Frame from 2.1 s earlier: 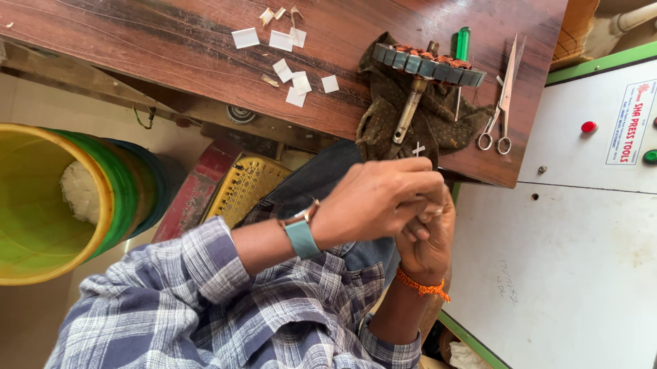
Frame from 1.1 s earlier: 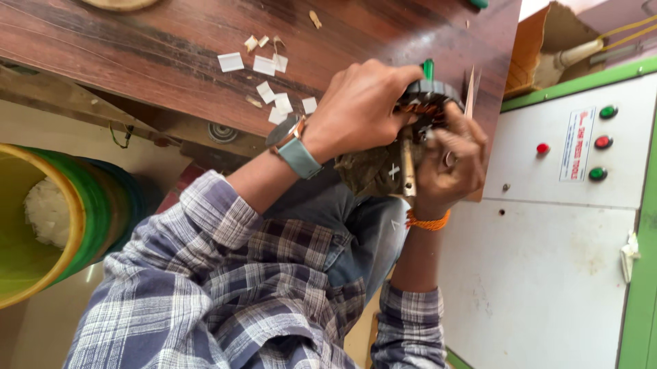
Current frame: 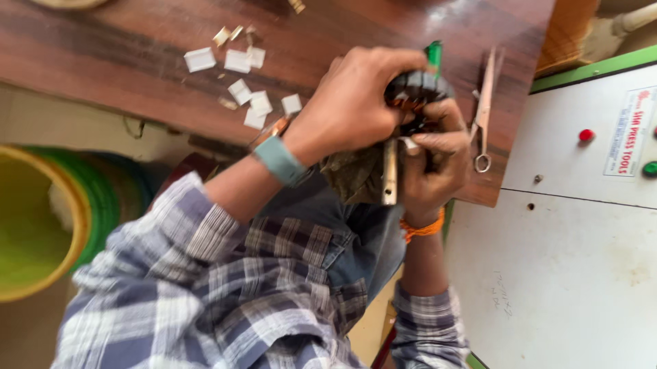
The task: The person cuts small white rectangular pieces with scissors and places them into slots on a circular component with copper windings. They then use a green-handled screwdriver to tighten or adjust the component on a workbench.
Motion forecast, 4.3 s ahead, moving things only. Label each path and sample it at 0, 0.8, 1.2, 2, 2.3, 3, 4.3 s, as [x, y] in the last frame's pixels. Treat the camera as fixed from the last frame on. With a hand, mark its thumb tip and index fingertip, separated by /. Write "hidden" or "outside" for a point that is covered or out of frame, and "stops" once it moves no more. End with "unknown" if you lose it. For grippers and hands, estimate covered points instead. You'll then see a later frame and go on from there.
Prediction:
circular stator with copper windings and shaft: [416, 94] [412, 115] [417, 121] [420, 124] [423, 116] [411, 103] [383, 143]
small white insulation piece: [410, 144] [436, 127] [451, 131] [452, 135] hidden hidden hidden
left hand: [395, 104]/[427, 65] [414, 113]/[429, 93] [430, 128]/[449, 97] [433, 138]/[452, 101] [439, 126]/[451, 98] [425, 113]/[441, 87] [419, 157]/[441, 106]
right hand: [409, 133]/[423, 133] [443, 125]/[446, 125] [459, 134]/[471, 132] [465, 142]/[460, 142] [460, 129]/[452, 130] [459, 119]/[447, 110] [417, 156]/[475, 120]

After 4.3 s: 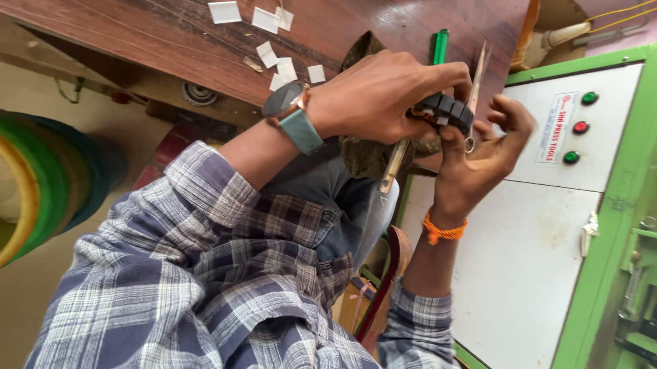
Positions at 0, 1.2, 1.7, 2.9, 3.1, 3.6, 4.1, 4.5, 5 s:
circular stator with copper windings and shaft: [441, 111] [402, 156] [411, 151] [422, 128] [419, 118] [418, 111] [415, 101] [413, 100] [423, 107]
green-handled screwdriver: [440, 49] [440, 49] [440, 49] [440, 49] [440, 49] [440, 49] [437, 53] [548, 146] [471, 173]
left hand: [433, 133]/[463, 86] [397, 170]/[402, 141] [390, 179]/[403, 145] [397, 143]/[423, 110] [419, 142]/[434, 112] [403, 134]/[417, 99] [389, 112]/[406, 94] [390, 115]/[414, 82] [413, 108]/[429, 84]
right hand: [442, 129]/[488, 101] [409, 163]/[426, 147] [414, 157]/[454, 132] [428, 123]/[440, 118] [424, 126]/[437, 122] [443, 148]/[452, 111] [425, 63]/[447, 29] [549, 158]/[562, 132] [466, 168]/[525, 171]

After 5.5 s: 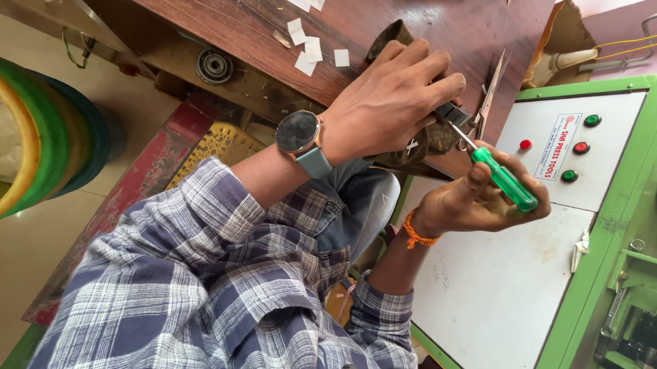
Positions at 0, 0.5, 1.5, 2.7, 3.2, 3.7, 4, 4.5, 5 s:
circular stator with copper windings and shaft: [446, 111] [449, 114] [462, 107] [458, 104] [458, 106] [460, 107] [461, 105] [463, 42] [460, 47]
green-handled screwdriver: [491, 167] [494, 166] [528, 146] [537, 161] [532, 150] [533, 177] [512, 112] [465, 81] [465, 81]
left hand: [425, 109]/[454, 83] [433, 115]/[455, 88] [446, 104]/[458, 92] [450, 112]/[473, 97] [449, 114]/[471, 101] [450, 112]/[472, 102] [442, 102]/[481, 93] [464, 45]/[498, 20] [451, 54]/[469, 28]
right hand: [487, 169]/[530, 177] [488, 155]/[540, 164] [507, 148]/[570, 167] [528, 159]/[577, 170] [514, 150]/[560, 167] [519, 174]/[526, 168] [519, 107]/[520, 96] [506, 114]/[506, 105] [468, 64]/[475, 28]

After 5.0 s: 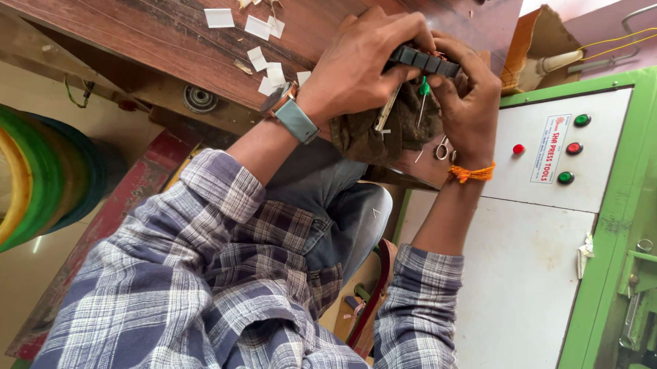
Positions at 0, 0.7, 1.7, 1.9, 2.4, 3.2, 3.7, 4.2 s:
circular stator with copper windings and shaft: [421, 60] [425, 79] [434, 73] [437, 75] [443, 77] stops
green-handled screwdriver: [424, 90] [424, 90] [424, 90] [424, 90] [542, 144] [493, 112] [472, 119] [495, 113]
left hand: [414, 68]/[426, 42] [423, 85]/[434, 47] [405, 58]/[440, 40] [408, 64]/[456, 32] [407, 83]/[462, 41] [420, 82]/[460, 41] [414, 70]/[455, 42] [414, 66]/[452, 44]
right hand: [429, 77]/[436, 42] [418, 82]/[426, 62] [448, 85]/[452, 55] [421, 90]/[434, 46] [521, 131]/[549, 134] [472, 100]/[501, 101] [459, 104]/[473, 105] [480, 102]/[498, 102]

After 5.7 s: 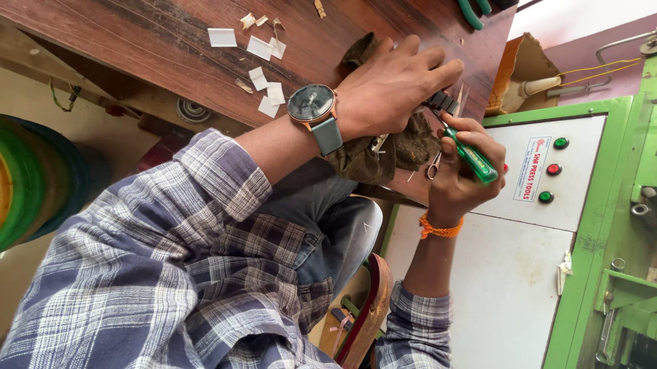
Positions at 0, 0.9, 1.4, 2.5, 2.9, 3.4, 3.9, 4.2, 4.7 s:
circular stator with copper windings and shaft: [436, 101] [419, 103] stops
green-handled screwdriver: [462, 150] [421, 60] [421, 60] [421, 60] [421, 60] [421, 60] [421, 60] hidden hidden
small white insulation piece: [258, 78] [258, 78] [258, 78] [332, 178] [324, 195] [333, 193] [344, 192] [348, 193] [342, 184]
right hand: [443, 133]/[464, 131] [494, 168]/[489, 161] [475, 214]/[470, 205] [335, 177]/[345, 168] [324, 195]/[334, 195] [327, 190]/[327, 184] [355, 199]/[357, 191] [351, 194]/[361, 188] [372, 198]/[376, 196]

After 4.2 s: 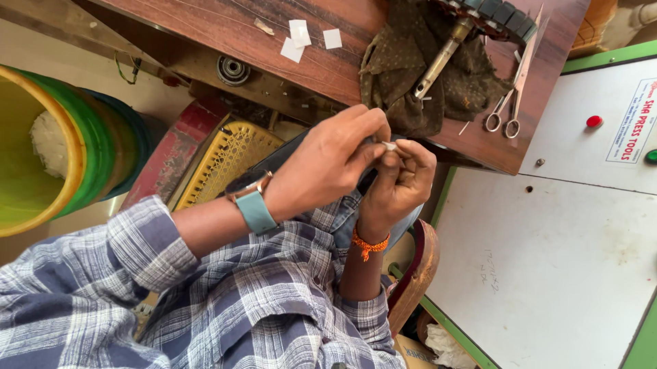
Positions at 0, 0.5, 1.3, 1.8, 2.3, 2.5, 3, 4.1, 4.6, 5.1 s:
metal scissors: [516, 84] [516, 84] [517, 155] [395, 199] [384, 200] [385, 201] [396, 215] [490, 103] stops
small white insulation piece: [389, 147] [379, 137] [401, 141] [412, 170] [405, 159] [404, 162] [412, 156] [418, 168] [429, 179] [425, 169]
left hand: [380, 149]/[378, 139] [379, 131]/[380, 131] [396, 134]/[419, 112] [408, 160]/[405, 160] [398, 155]/[392, 162] [394, 157]/[389, 163] [402, 149]/[400, 153] [403, 167]/[408, 165] [421, 177]/[423, 175] [415, 171]/[409, 164]
right hand: [394, 149]/[405, 142] [418, 152]/[423, 151] [493, 197]/[533, 171] [354, 255]/[358, 231] [352, 260]/[348, 223] [358, 266]/[349, 226] [368, 255]/[368, 237] [413, 169]/[424, 164] [423, 178]/[437, 181] [430, 171]/[433, 165]

